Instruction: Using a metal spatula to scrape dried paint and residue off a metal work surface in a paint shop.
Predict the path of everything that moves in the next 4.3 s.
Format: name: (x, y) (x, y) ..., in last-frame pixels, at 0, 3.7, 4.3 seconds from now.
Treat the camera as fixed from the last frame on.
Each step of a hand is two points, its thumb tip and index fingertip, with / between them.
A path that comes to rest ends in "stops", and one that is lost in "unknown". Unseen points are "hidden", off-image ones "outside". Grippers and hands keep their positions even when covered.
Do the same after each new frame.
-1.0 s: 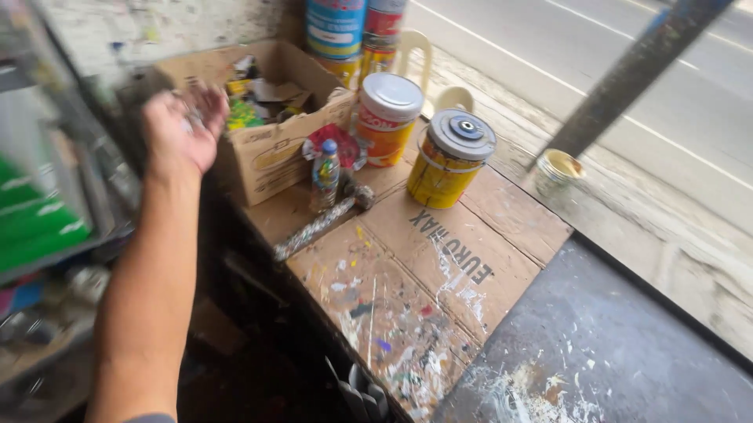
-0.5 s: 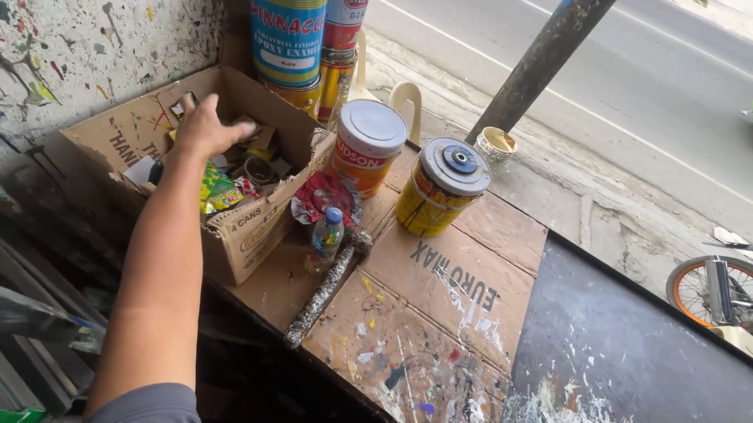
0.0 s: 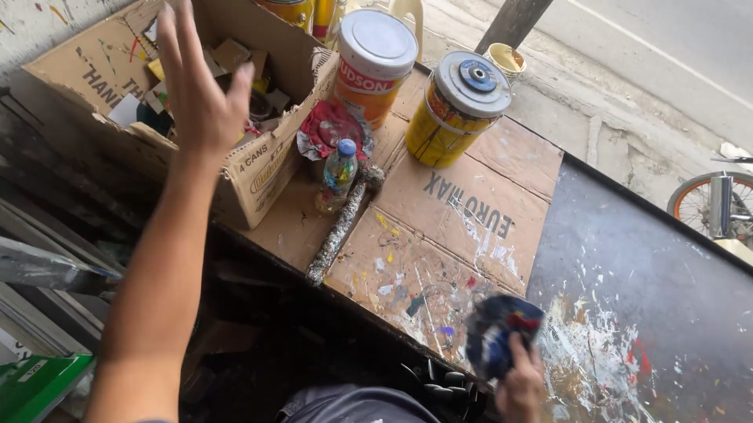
dark blue paint-stained rag: (500, 333) (390, 186) (308, 214)
left hand: (246, 61)/outside (274, 338)/(287, 340) (300, 277)/(322, 285)
right hand: (516, 336)/(516, 324) (375, 189)/(360, 186) (312, 222)/(298, 202)

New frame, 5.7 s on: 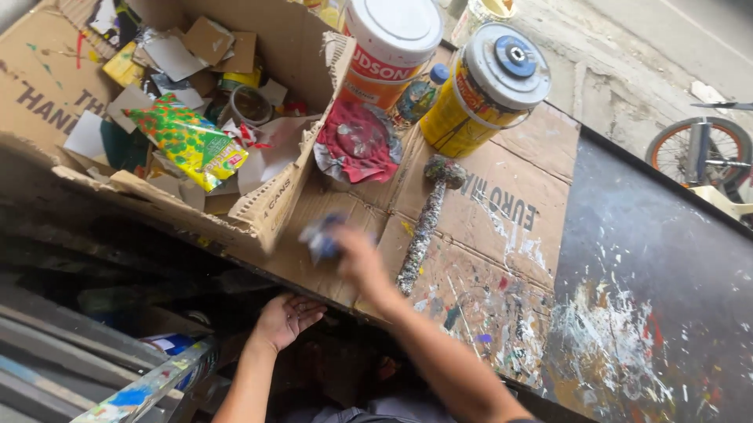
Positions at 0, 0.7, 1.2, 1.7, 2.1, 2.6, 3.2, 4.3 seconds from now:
dark blue paint-stained rag: (325, 237) (303, 265) (408, 329) (476, 367) (493, 356) (470, 333) (340, 229) (378, 155)
paint-crusted hammer: (427, 221) (427, 221) (427, 221) (427, 221) (436, 213) (327, 258) (301, 255) (310, 249)
left hand: (295, 292)/(313, 297) (291, 295)/(309, 296) (235, 306)/(252, 290) (247, 39)/outside (434, 271)/(420, 226) (308, 320)/(301, 277) (297, 298)/(279, 267) (339, 251)/(369, 249)
right hand: (349, 271)/(327, 231) (310, 303)/(284, 274) (428, 347)/(412, 325) (488, 373)/(487, 350) (504, 365)/(506, 350) (485, 338)/(476, 324) (326, 268)/(339, 223) outside

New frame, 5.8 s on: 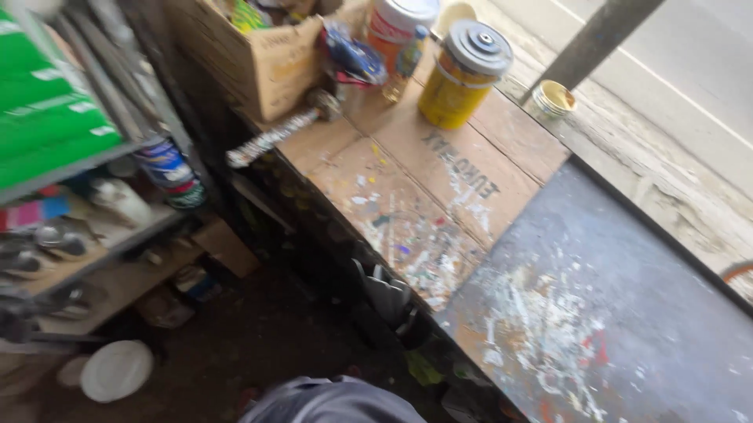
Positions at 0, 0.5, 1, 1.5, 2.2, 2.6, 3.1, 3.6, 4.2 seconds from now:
open-top blue rectangular tin: hidden (311, 279) (311, 279) (311, 279) (311, 279) (311, 279) (311, 279) (330, 276) (328, 283)

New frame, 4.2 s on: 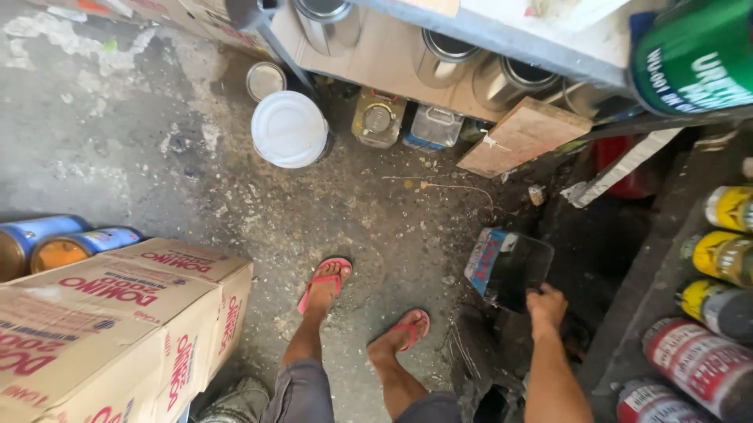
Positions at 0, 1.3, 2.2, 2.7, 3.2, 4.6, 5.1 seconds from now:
open-top blue rectangular tin: (508, 270) outside outside stops

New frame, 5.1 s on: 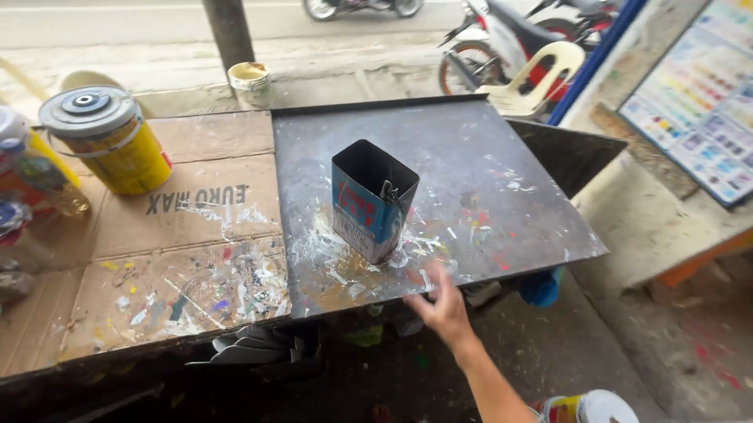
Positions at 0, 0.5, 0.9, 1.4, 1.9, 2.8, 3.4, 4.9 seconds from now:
open-top blue rectangular tin: (373, 202) (367, 197) (352, 198) (227, 231) (228, 234) (244, 241) (226, 238) (229, 233)
black-handled paintbrush: (389, 192) (385, 184) (345, 158) (200, 203) (209, 203) (171, 153) (370, 222) (349, 221)
right hand: (404, 299)/(435, 263) (363, 199)/(410, 155) (328, 180)/(362, 135) (203, 228)/(209, 166) (215, 225)/(217, 204) (221, 145)/(216, 133) (396, 232)/(396, 223) (368, 233)/(356, 231)

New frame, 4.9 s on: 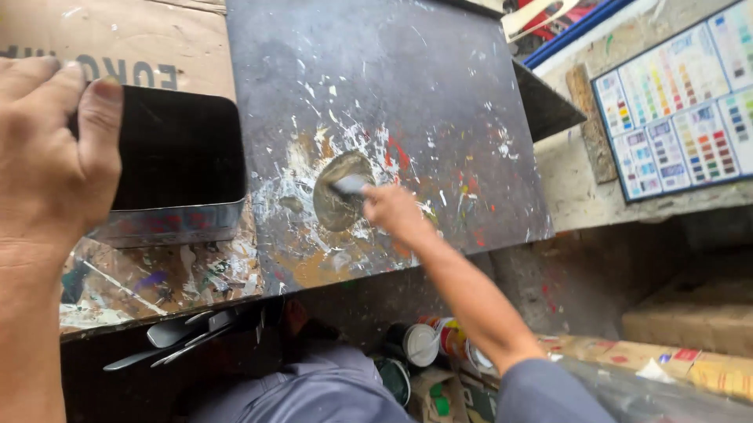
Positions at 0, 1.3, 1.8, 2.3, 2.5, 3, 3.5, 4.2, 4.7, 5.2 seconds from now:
open-top blue rectangular tin: (165, 167) (161, 171) (153, 170) (142, 199) (129, 210) (151, 214) (164, 188) (167, 189) (169, 185) (171, 181)
black-handled paintbrush: (356, 188) (403, 247) (399, 225) (292, 127) (153, 161) (180, 167) (360, 211) (312, 201) (345, 155) (342, 101)
left hand: (109, 76)/(81, 66) (100, 83)/(72, 64) (55, 71)/(75, 124) outside/(7, 31) outside (17, 87)/(55, 80) (33, 84)/(16, 29) (64, 94)/(22, 41) (74, 87)/(34, 42) (74, 90)/(35, 49)
right hand: (371, 204)/(354, 195) (420, 263)/(407, 255) (419, 241)/(410, 232) (353, 150)/(318, 133) (190, 139)/(188, 140) (245, 168)/(227, 153) (379, 231)/(370, 219) (333, 208)/(330, 211) (362, 152)/(358, 153) (361, 113)/(352, 113)

